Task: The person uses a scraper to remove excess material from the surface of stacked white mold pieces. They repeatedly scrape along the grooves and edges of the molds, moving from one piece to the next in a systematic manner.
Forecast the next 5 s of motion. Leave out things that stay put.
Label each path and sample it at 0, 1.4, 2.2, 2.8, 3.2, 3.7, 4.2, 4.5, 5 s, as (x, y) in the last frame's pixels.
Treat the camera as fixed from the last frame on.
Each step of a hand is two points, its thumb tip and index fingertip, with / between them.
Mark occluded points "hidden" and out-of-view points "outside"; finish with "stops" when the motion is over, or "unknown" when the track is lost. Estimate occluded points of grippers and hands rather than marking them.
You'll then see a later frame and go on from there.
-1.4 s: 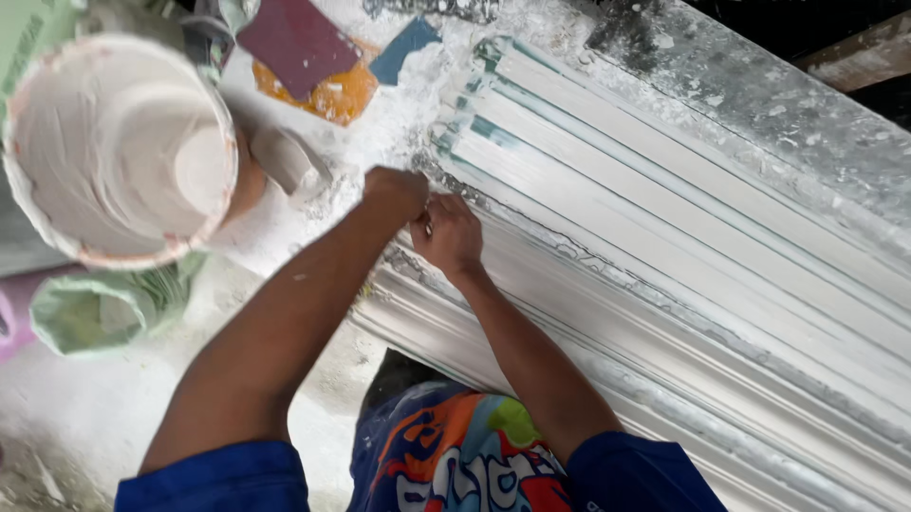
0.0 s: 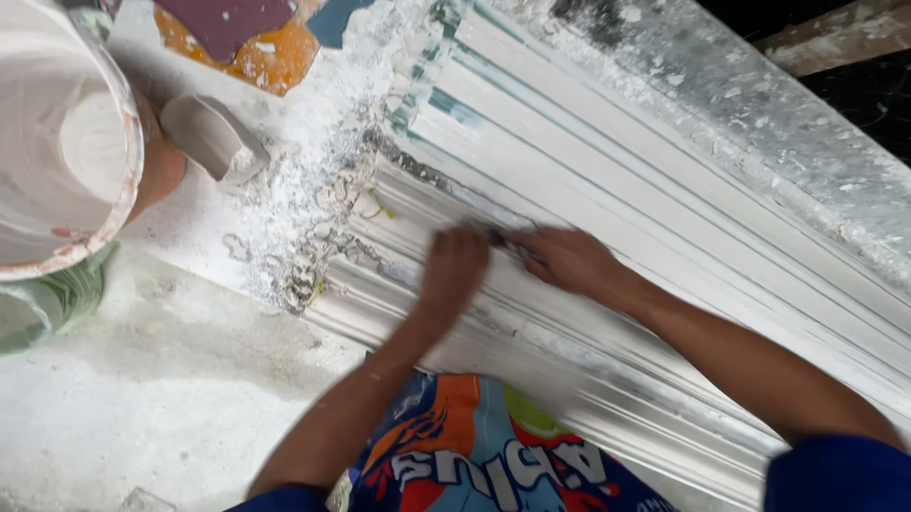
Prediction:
metal scraper with purple and yellow handle: (501, 238) (425, 197) (460, 220) (531, 249) (710, 361) (712, 353) outside outside outside
left hand: (476, 242)/(475, 243) (398, 205)/(391, 175) (444, 214)/(464, 212) (521, 237)/(541, 239) (705, 355)/(720, 348) (699, 340)/(726, 348) outside outside outside
right hand: (524, 259)/(511, 238) (441, 227)/(437, 200) (615, 366)/(645, 354) (610, 368)/(651, 358) (613, 378)/(654, 369) (838, 499)/(869, 497) (831, 496)/(855, 486) outside outside

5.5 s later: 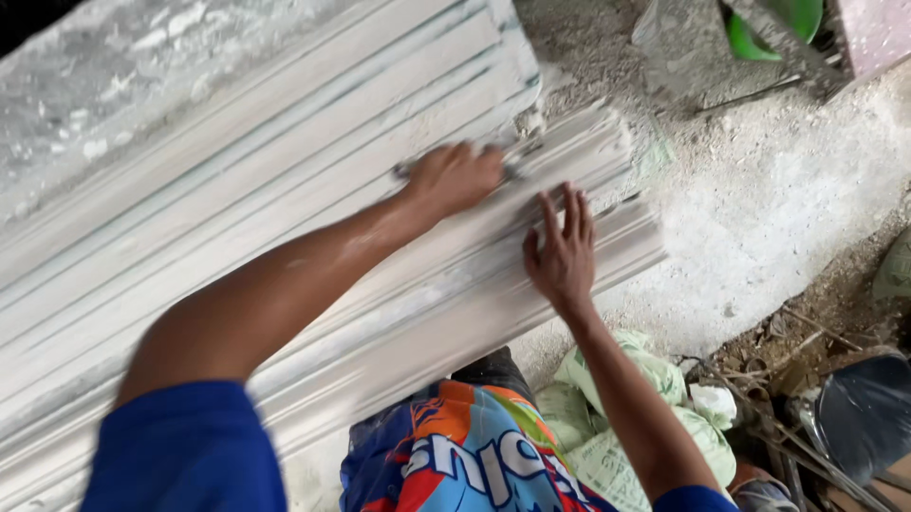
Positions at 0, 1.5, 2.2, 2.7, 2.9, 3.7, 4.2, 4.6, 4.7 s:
metal scraper with purple and yellow handle: (492, 169) (579, 105) (648, 204) (672, 183) (703, 190) (723, 173) (648, 128) (680, 118) (667, 124)
left hand: (486, 162)/(483, 159) (588, 111)/(582, 111) (659, 198)/(655, 202) (527, 157)/(527, 145) stops
right hand: (532, 232)/(541, 190) (541, 230)/(545, 193) (660, 252)/(656, 211) (689, 206)/(681, 187) (715, 211)/(706, 193) (739, 188)/(721, 171) (670, 156)/(656, 142) (704, 145)/(690, 128) (703, 153)/(682, 136)

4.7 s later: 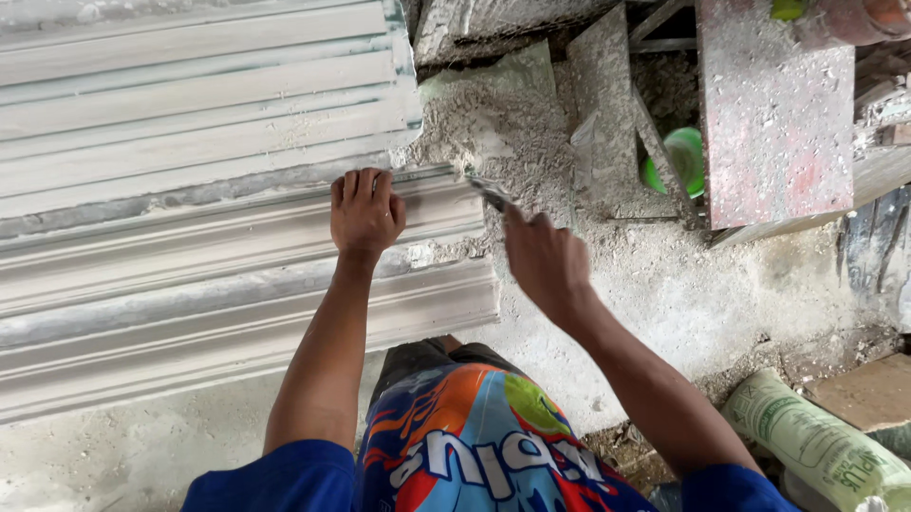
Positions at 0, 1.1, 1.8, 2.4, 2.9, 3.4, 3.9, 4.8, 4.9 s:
metal scraper with purple and yellow handle: (495, 198) (493, 192) (554, 165) (560, 283) (540, 348) (540, 347) (511, 298) (522, 282) (417, 299)
left hand: (387, 195)/(389, 183) (386, 192)/(387, 182) (383, 193)/(387, 181) (384, 194)/(388, 186) (414, 280)/(422, 262) (416, 283)/(423, 269) (416, 284)/(423, 267) (239, 473)/(234, 453) (182, 505)/(180, 482)
right hand: (515, 231)/(509, 213) (505, 217)/(495, 210) (559, 198)/(545, 181) (564, 319)/(561, 302) (549, 374)/(546, 352) (548, 370)/(544, 348) (521, 325)/(518, 308) (520, 304)/(525, 291) (415, 336)/(422, 322)

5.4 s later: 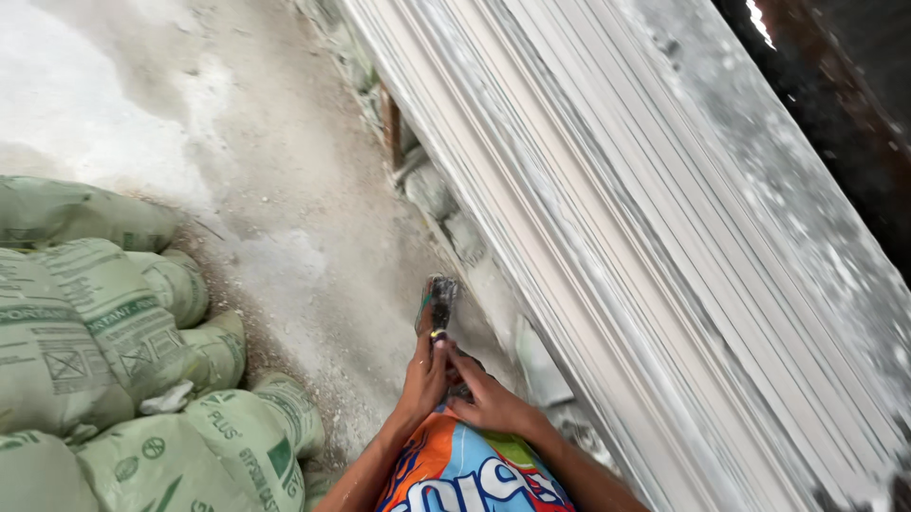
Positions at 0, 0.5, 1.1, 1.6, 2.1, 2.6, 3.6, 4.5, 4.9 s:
metal scraper with purple and yellow handle: (441, 319) (326, 128) outside outside outside outside outside outside outside
left hand: (440, 339)/(429, 308) (336, 158)/(321, 141) outside outside outside outside outside outside outside
right hand: (450, 401)/(447, 343) (408, 134)/(402, 140) outside outside outside stops

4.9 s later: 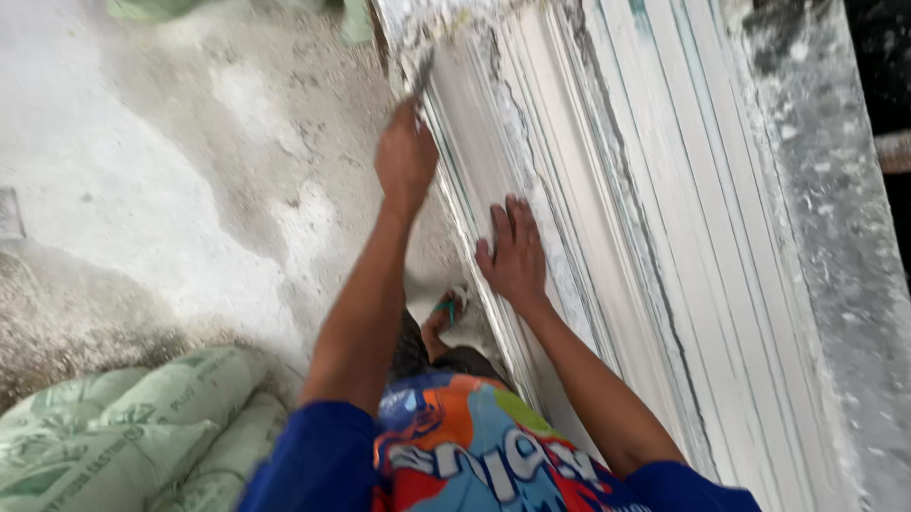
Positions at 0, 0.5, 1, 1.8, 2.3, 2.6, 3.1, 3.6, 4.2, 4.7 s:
metal scraper with purple and yellow handle: (420, 85) (409, 100) (527, 226) (492, 110) (508, 146) (503, 130) (486, 79) (537, 129) (500, 147) (508, 192)
left hand: (420, 125)/(417, 99) (413, 116)/(407, 93) (537, 266)/(544, 229) (469, 99)/(474, 98) (488, 136)/(490, 138) (483, 112)/(486, 110) (460, 67)/(466, 56) (513, 143)/(506, 112) (482, 137)/(498, 144) (502, 176)/(510, 190)
right hand: (482, 240)/(494, 205) (483, 237)/(493, 204) (539, 281)/(542, 233) (502, 122)/(500, 107) (513, 155)/(515, 142) (506, 146)/(508, 131) (488, 87)/(493, 78) (515, 163)/(546, 145) (518, 384)/(551, 394) (523, 334)/(545, 392)

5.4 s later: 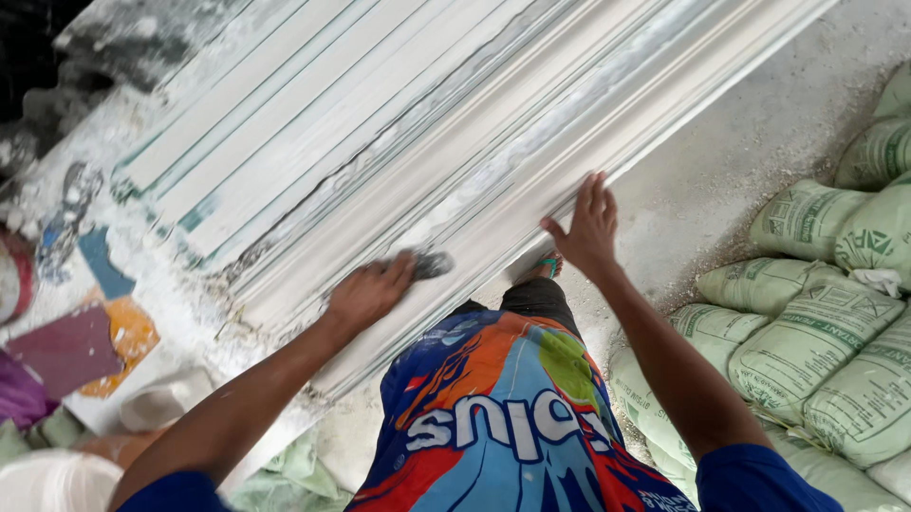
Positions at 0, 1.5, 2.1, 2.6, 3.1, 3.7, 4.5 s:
metal scraper with purple and yellow handle: (414, 267) outside outside outside outside outside outside
left hand: (399, 283)/(411, 261) outside outside outside outside outside outside
right hand: (538, 219)/(592, 176) outside outside outside outside outside outside

